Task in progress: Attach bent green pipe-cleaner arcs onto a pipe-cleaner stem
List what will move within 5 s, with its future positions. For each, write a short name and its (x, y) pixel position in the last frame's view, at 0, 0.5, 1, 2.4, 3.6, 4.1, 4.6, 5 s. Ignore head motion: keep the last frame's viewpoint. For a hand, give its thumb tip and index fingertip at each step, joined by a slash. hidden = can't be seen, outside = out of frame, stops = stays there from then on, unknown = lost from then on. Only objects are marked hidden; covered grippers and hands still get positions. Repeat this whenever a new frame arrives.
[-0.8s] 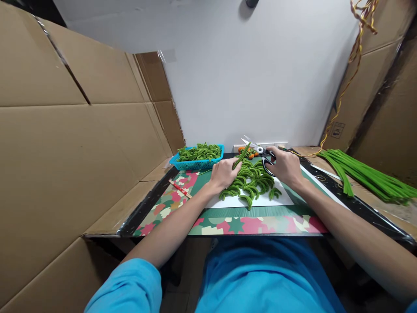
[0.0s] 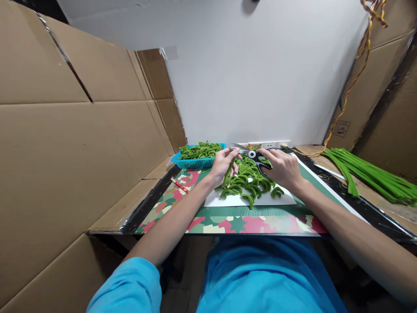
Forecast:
black-handled scissors: (254, 156) (254, 156) (254, 157) (253, 160) (251, 158) (268, 146) (285, 158) (275, 149)
small bunch of green pipe cleaners: (230, 168) (229, 172) (228, 174) (228, 176) (229, 174) (226, 174) (211, 171) (216, 163)
left hand: (242, 148)/(239, 154) (244, 150)/(242, 158) (246, 153)/(244, 159) (247, 156)/(243, 160) (248, 153)/(244, 157) (246, 153)/(242, 153) (229, 150)/(225, 152) (232, 148)/(228, 152)
right hand: (264, 163)/(258, 151) (265, 165)/(257, 151) (261, 165)/(256, 148) (263, 167)/(255, 152) (263, 165)/(255, 152) (275, 155)/(269, 142) (290, 163)/(288, 154) (279, 158)/(277, 150)

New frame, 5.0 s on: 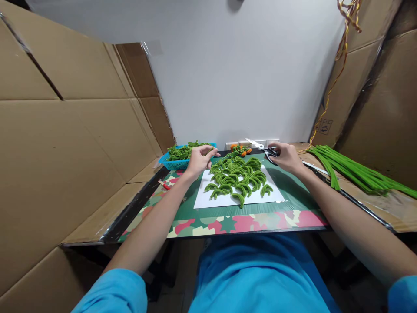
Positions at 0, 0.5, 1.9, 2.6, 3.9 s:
black-handled scissors: (264, 149) (242, 156) stops
right hand: (268, 157)/(266, 149) (248, 165)/(245, 155) (256, 161)/(249, 149) (250, 167)/(242, 155) (254, 163)/(246, 152)

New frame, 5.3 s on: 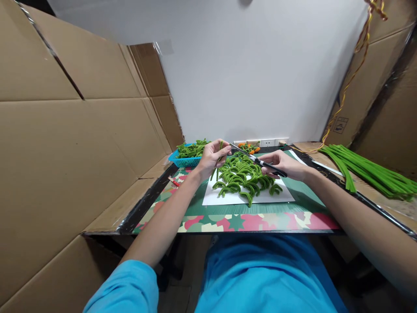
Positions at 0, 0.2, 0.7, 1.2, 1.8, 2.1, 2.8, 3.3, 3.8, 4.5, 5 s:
black-handled scissors: (256, 161) (259, 159) (277, 151) (283, 156) (280, 161) (281, 162) (293, 166) stops
small bunch of green pipe cleaners: (217, 163) (216, 163) (213, 162) (208, 170) (200, 174) (200, 174) hidden hidden hidden hidden hidden
green pipe-cleaner length: hidden hidden hidden hidden (210, 172) (210, 172) (225, 178) (243, 156) (250, 153) (251, 160) (253, 164)
left hand: (234, 148)/(228, 149) (233, 146)/(228, 147) (223, 140)/(222, 143) (217, 146)/(219, 151) (205, 143)/(207, 152) (208, 149)/(206, 154) (235, 145)/(249, 161) (245, 152)/(246, 162) (245, 154)/(244, 162) (254, 160)/(255, 167) (255, 167)/(261, 172)
right hand: (261, 170)/(253, 165) (261, 169)/(254, 159) (282, 157)/(280, 149) (286, 161)/(284, 153) (285, 164)/(284, 155) (286, 164)/(285, 160) (253, 165)/(249, 160) (263, 152)/(262, 154) (254, 158)/(258, 162) (258, 156)/(249, 157) (256, 158)/(250, 159)

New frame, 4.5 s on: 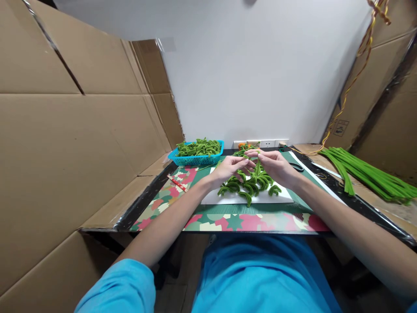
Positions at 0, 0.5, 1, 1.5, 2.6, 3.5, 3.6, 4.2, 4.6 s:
black-handled scissors: (293, 166) (293, 166) (293, 166) (293, 166) (293, 166) (274, 145) (271, 142) (262, 146) (260, 148)
green pipe-cleaner length: (251, 160) (253, 164) (252, 166) (254, 163) (256, 154) (243, 144) (238, 142) (236, 141) (242, 146)
left hand: (253, 160)/(255, 167) (255, 168)/(261, 173) (256, 171)/(260, 178) (257, 168)/(255, 177) (254, 162)/(251, 168) (244, 152)/(241, 158) (241, 150)/(238, 155) (239, 148)/(236, 154) (244, 152)/(241, 157)
right hand: (258, 156)/(249, 157) (256, 159)/(250, 159) (256, 159)/(250, 162) (260, 155)/(254, 156) (268, 149)/(264, 155) (280, 153)/(284, 134) (276, 151)/(277, 134) (265, 156)/(264, 144) (265, 158)/(263, 145)

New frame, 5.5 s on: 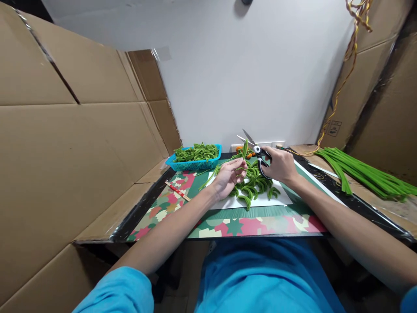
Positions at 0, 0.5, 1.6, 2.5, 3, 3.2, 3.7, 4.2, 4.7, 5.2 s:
black-handled scissors: (259, 151) (258, 150) (257, 150) (258, 148) (285, 156) (282, 159) (281, 163) (281, 164) (285, 164) (293, 166)
green pipe-cleaner length: (245, 151) (245, 152) (245, 153) (244, 151) (243, 150) (250, 152) (267, 174) (270, 182) (257, 161) (255, 160)
left hand: (246, 158)/(245, 163) (244, 160)/(243, 163) (243, 159)/(243, 163) (242, 157)/(239, 163) (244, 156)/(241, 163) (247, 160)/(244, 166) (261, 181)/(260, 185) (263, 189)/(264, 193) (256, 167)/(254, 175) (255, 167)/(254, 177)
right hand: (262, 162)/(258, 150) (263, 160)/(259, 146) (263, 160)/(259, 146) (265, 157)/(262, 145) (290, 163)/(288, 154) (288, 164)/(285, 159) (286, 166)/(283, 162) (286, 168)/(284, 164) (262, 162)/(257, 159) (255, 162)/(251, 163)

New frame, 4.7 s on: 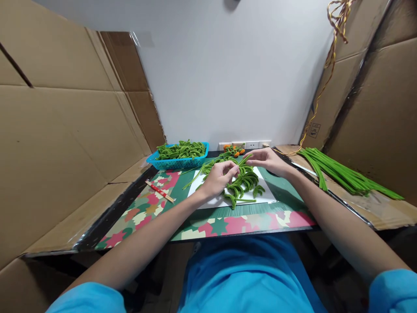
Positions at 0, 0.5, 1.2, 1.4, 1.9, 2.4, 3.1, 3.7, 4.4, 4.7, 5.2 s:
green pipe-cleaner length: (244, 161) (241, 161) (241, 166) (241, 168) (241, 170) (239, 171) (239, 169) (238, 167) (237, 168) (234, 169) hidden
left hand: (242, 167)/(240, 176) (241, 168)/(240, 178) (243, 182)/(244, 156) (245, 182)/(243, 158) (248, 181)/(241, 164) (242, 167)/(237, 167) (241, 167)/(236, 170) (238, 165)/(234, 167) (235, 165)/(235, 170) (227, 162)/(224, 169) (221, 161)/(223, 159)
right hand: (248, 162)/(243, 159) (241, 162)/(238, 163) (240, 171)/(242, 174) (240, 173)/(241, 177) (239, 174)/(240, 175) (239, 173)/(241, 179) (237, 168)/(241, 175) stops

